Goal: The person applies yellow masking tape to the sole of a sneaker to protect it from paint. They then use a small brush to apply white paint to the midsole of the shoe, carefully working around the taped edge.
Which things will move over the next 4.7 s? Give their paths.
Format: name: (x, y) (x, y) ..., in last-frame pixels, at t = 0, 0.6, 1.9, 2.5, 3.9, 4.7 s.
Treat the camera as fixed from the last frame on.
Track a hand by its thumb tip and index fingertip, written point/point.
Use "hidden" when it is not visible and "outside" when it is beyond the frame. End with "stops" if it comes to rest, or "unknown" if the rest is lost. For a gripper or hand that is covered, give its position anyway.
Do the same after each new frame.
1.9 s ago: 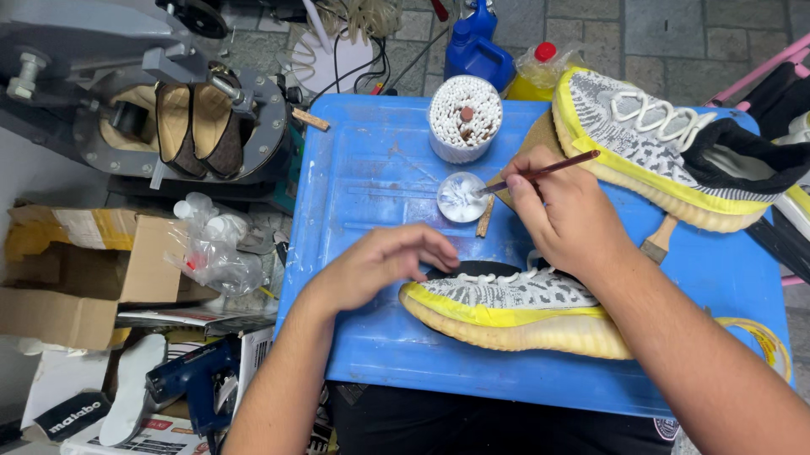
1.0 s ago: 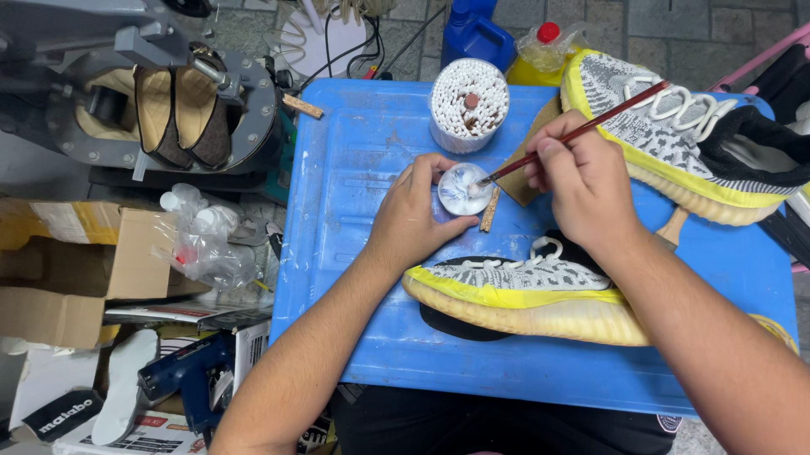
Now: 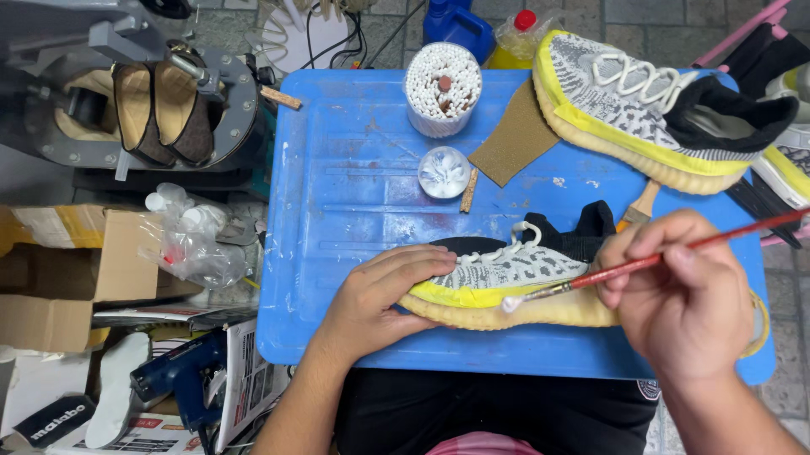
patterned knit sneaker with yellow tape: (521, 281) (540, 291) (544, 298) (547, 294) (542, 299) (543, 289)
thin red-handled paintbrush: (658, 259) (671, 365) (665, 443) (677, 404) (665, 402) (641, 429)
left hand: (447, 322)/(449, 263) (445, 323)/(451, 274) (441, 325)/(453, 282) stops
right hand: (684, 252)/(645, 265) (672, 371)/(644, 353) (629, 424)/(613, 396) (653, 396)/(638, 371) (626, 391)/(605, 369) (624, 423)/(617, 397)

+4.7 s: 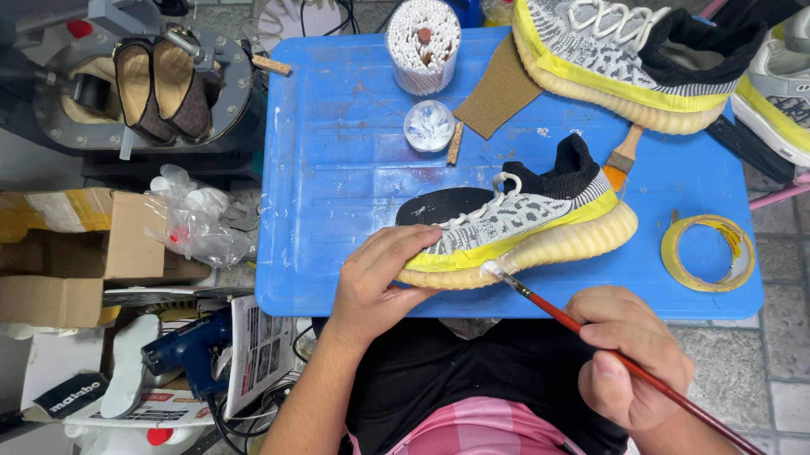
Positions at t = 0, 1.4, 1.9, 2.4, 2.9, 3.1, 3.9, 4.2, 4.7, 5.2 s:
patterned knit sneaker with yellow tape: (521, 230) (538, 250) (543, 250) (547, 253) (543, 248) (537, 244) stops
thin red-handled paintbrush: (620, 355) (646, 384) (626, 401) (645, 403) (636, 391) (629, 400) (635, 376) (596, 398) (606, 389) (600, 389)
left hand: (445, 283)/(435, 232) (469, 306)/(465, 252) (474, 311)/(471, 254) (475, 311)/(473, 257) (471, 304)/(466, 248) (468, 300)/(461, 246) (456, 297)/(453, 245) stops
right hand: (604, 351)/(597, 328) (662, 403)/(656, 372) (641, 420)/(645, 395) (663, 422)/(655, 391) (648, 415)/(651, 390) (650, 415)/(650, 395) (646, 391)/(643, 364) (606, 405)/(614, 386) (622, 410)/(624, 381) (621, 403)/(623, 379)

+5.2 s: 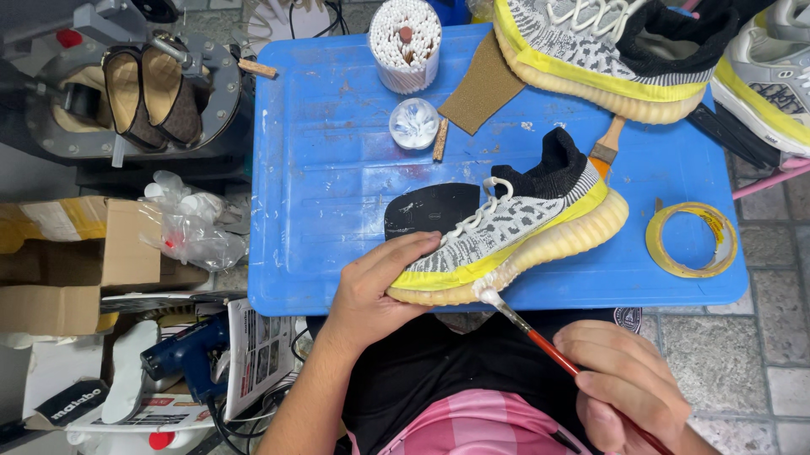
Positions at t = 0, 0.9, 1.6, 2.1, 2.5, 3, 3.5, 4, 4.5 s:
patterned knit sneaker with yellow tape: (515, 233) (522, 239) (284, 164) (309, 148) (307, 151) (331, 160) stops
thin red-handled paintbrush: (582, 378) (688, 184) (541, 121) (475, 127) (516, 115) (502, 182) (499, 187) stops
left hand: (438, 293)/(436, 238) (543, 251)/(507, 174) (294, 182)/(252, 149) (315, 162)/(252, 136) (319, 157)/(241, 134) (335, 151)/(268, 117) stops
right hand: (603, 391)/(604, 368) (712, 202)/(689, 188) (518, 116)/(512, 120) (459, 128)/(460, 126) (522, 108)/(518, 111) (485, 188)/(486, 185) (475, 194)/(479, 191) (474, 193)/(478, 187) (471, 190)/(473, 185)

